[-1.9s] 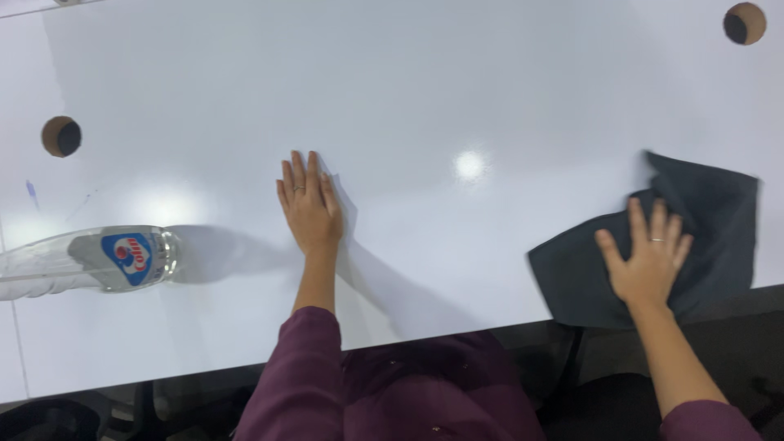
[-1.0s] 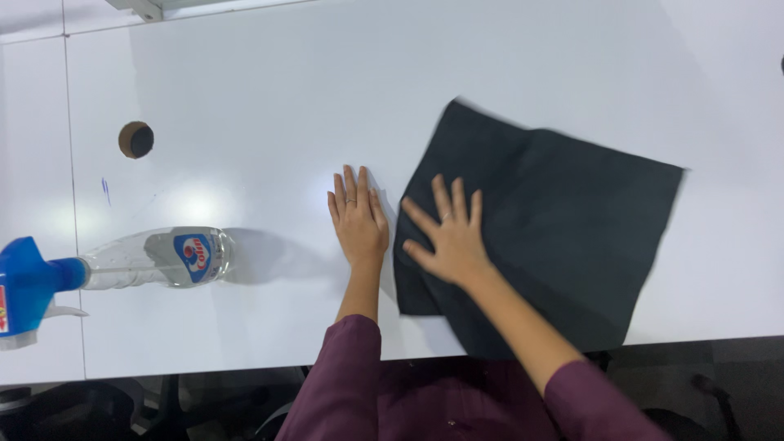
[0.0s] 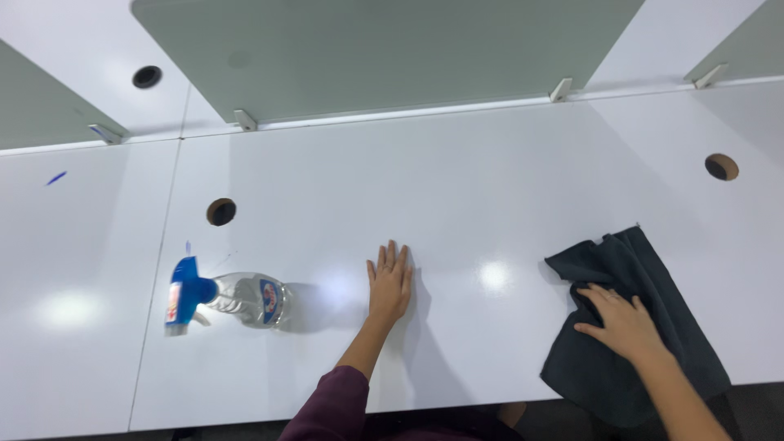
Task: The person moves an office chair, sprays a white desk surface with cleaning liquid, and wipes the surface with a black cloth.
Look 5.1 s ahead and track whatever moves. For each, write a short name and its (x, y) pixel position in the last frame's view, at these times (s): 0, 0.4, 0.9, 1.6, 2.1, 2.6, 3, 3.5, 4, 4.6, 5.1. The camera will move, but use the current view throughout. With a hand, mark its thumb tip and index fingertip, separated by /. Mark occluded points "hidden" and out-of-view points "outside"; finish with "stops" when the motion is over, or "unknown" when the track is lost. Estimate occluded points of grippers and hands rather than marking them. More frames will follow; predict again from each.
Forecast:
black cloth: (631, 328) (646, 324) stops
clear spray bottle with blue trigger head: (230, 298) (230, 298) (230, 298) (230, 298) (230, 298) (263, 312) (278, 299) (336, 307) (394, 317) (579, 363) (569, 378)
left hand: (408, 266)/(404, 246) (412, 277)/(401, 249) (416, 281)/(407, 251) (346, 273)/(332, 251) (245, 297)/(163, 280) (243, 311)/(226, 295) (251, 310)/(241, 291) (315, 339)/(318, 301) (375, 326)/(382, 294) (435, 297)/(418, 265) (458, 312)/(450, 277)
right hand: (575, 327)/(582, 291) (496, 308)/(516, 264) (503, 309)/(520, 266) (480, 322)/(499, 282) (375, 329)/(386, 268) (265, 357)/(264, 279) (258, 324)/(248, 279) (295, 329)/(291, 280) (356, 319)/(358, 287) (556, 322)/(560, 311) (547, 334)/(547, 322)

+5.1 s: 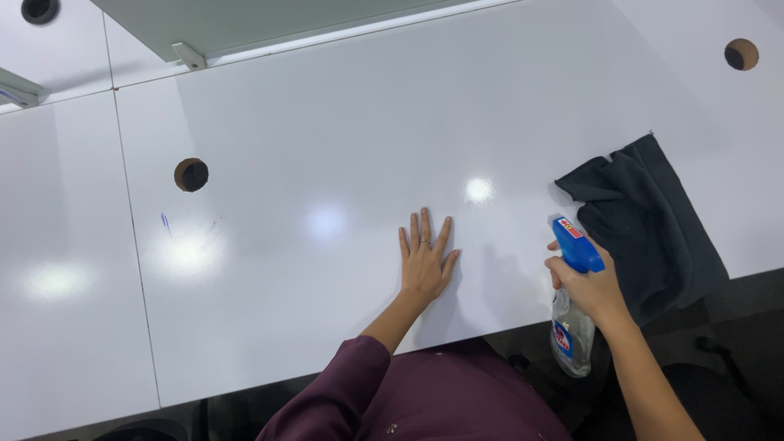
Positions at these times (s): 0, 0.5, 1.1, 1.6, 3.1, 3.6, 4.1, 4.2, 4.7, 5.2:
clear spray bottle with blue trigger head: (573, 300) (563, 296) (524, 277) (447, 178) (509, 273) (436, 276) (441, 203) (434, 201) (320, 232) (206, 243)
left hand: (458, 251)/(446, 217) (472, 259)/(470, 225) (449, 251)/(443, 218) (316, 214)/(292, 195) (311, 227)/(290, 209) (292, 240)/(266, 226) (293, 248)/(265, 235) (298, 247)/(265, 231) (354, 267)/(324, 189) (274, 234)/(242, 220)
right hand: (551, 262)/(550, 250) (536, 260)/(533, 247) (487, 243)/(486, 234) (413, 141)/(419, 145) (474, 242)/(478, 242) (419, 290)/(422, 281) (407, 172)/(421, 169) (404, 171)/(415, 165) (330, 221)/(319, 207) (256, 249)/(235, 177)

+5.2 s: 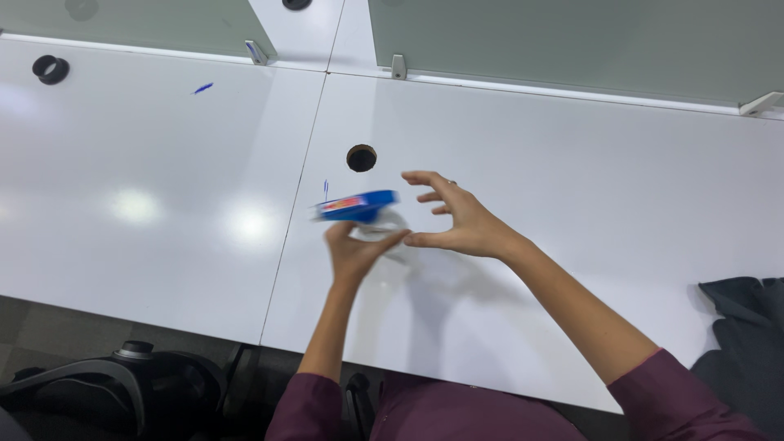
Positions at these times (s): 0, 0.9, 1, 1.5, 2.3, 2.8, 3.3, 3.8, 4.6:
black cloth: (747, 355) (747, 355) (747, 355) (747, 355) (768, 350) (663, 269) (665, 260) (691, 248) (663, 225)
clear spray bottle with blue trigger head: (374, 220) (264, 219) (261, 217) (256, 224) stops
left hand: (404, 231)/(380, 211) (297, 208)/(250, 215) (296, 210)/(242, 221) (475, 253)/(442, 223) (479, 221)/(475, 202) (454, 216)/(445, 199) (533, 258)/(529, 193) (421, 169)/(404, 149) (403, 120)/(387, 108)
right hand: (407, 240)/(406, 175) (496, 216)/(486, 193) (498, 217)/(488, 195) (544, 236)/(541, 215) (688, 295)/(695, 297) (630, 222)/(642, 200) (585, 292)/(640, 245) (632, 201)/(658, 184) (632, 150)/(657, 137)

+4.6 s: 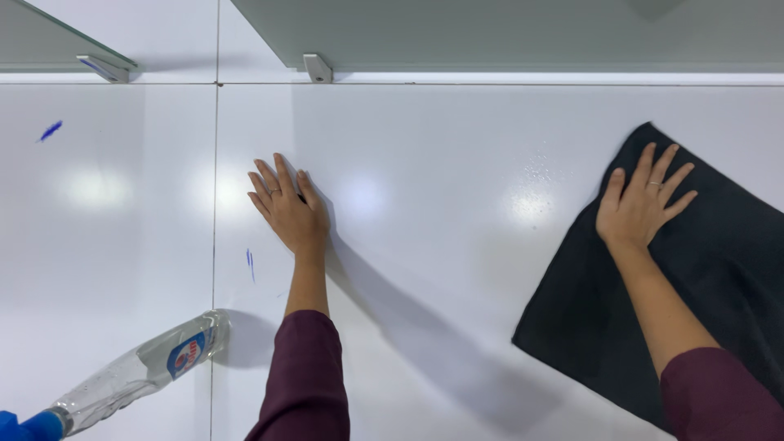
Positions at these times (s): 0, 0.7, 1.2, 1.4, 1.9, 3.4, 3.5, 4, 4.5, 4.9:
black cloth: (662, 282) (584, 293) (558, 246) (566, 239) (653, 239) (550, 252) (544, 242) (488, 198) (610, 209) (627, 231)
left hand: (301, 173)/(278, 155) (317, 176)/(294, 157) (328, 183)/(305, 163) (326, 184)/(302, 164) (324, 178)/(300, 157) (333, 178)/(309, 158) (333, 178)/(308, 158) (332, 182)/(307, 161) stops
right hand: (618, 172)/(651, 147) (430, 276)/(425, 241) (405, 179)/(401, 144) (408, 168)/(409, 129) (598, 139)/(624, 100) (386, 267)/(378, 230) (384, 251)/(372, 218) (346, 155)/(345, 115) (547, 147)/(566, 106) (568, 143)/(602, 113)

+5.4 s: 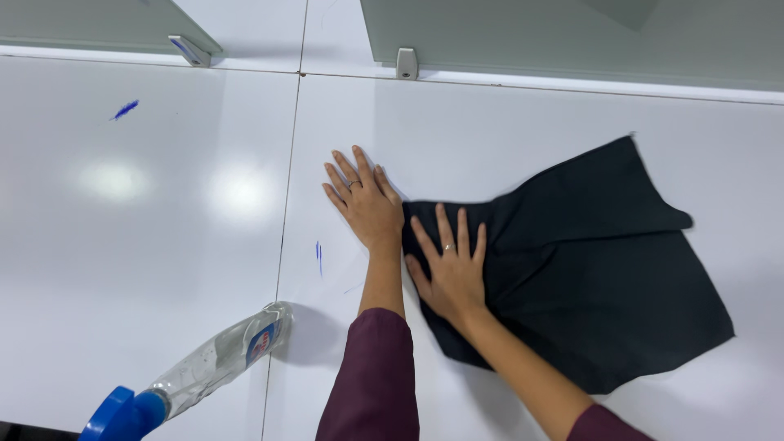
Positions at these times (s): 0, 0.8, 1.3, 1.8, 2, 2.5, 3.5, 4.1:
black cloth: (570, 269) (637, 279) (623, 291) (504, 299) (510, 313) (511, 283) (505, 305) (508, 313)
left hand: (378, 169)/(354, 148) (340, 191)/(333, 163) (340, 182)/(332, 154) (350, 186)/(343, 158) (347, 187)/(342, 160) (360, 204)/(356, 170) (371, 198)/(368, 167) (379, 197)/(375, 165)
right hand: (410, 260)/(416, 219) (576, 259)/(600, 229) (547, 244)/(599, 227) (375, 283)/(383, 248) (379, 323)/(389, 286) (391, 257)/(395, 223) (386, 302)/(403, 268) (401, 286)/(454, 244)

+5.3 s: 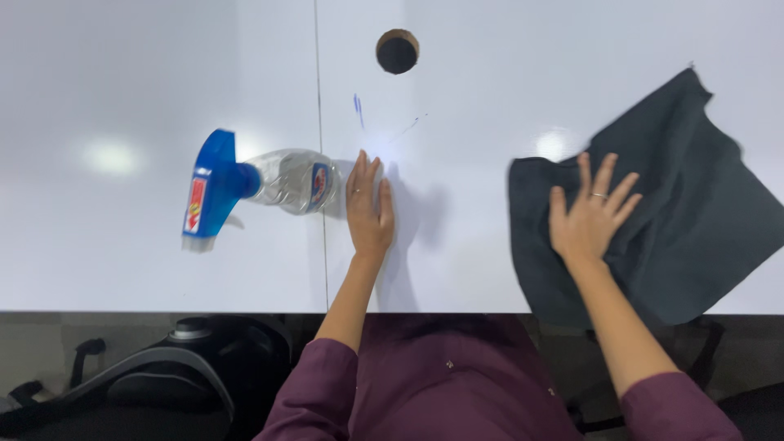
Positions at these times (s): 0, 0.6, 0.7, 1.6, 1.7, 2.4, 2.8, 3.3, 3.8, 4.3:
black cloth: (643, 208) (553, 220) (552, 219) (552, 193) (543, 173) (533, 216) (531, 165) (532, 243) (614, 248) (669, 245)
clear spray bottle with blue trigger head: (270, 180) (314, 178) (313, 171) (215, 93) stops
left hand: (383, 182)/(376, 161) (356, 195)/(306, 183) (352, 190)/(315, 176) (302, 149)/(262, 142) (303, 149)/(265, 142) (341, 160)/(305, 148) (347, 160)/(312, 147) (343, 154)/(308, 142) (338, 155)/(302, 143) (326, 179)/(293, 163)
right hand: (554, 190)/(584, 156) (442, 215)/(454, 174) (442, 216)/(454, 175) (471, 137)/(516, 99) (456, 120)/(488, 80) (453, 227)/(447, 192) (452, 140)/(447, 106) (432, 280)/(442, 233) (525, 288)/(541, 240) (591, 200)/(625, 170)

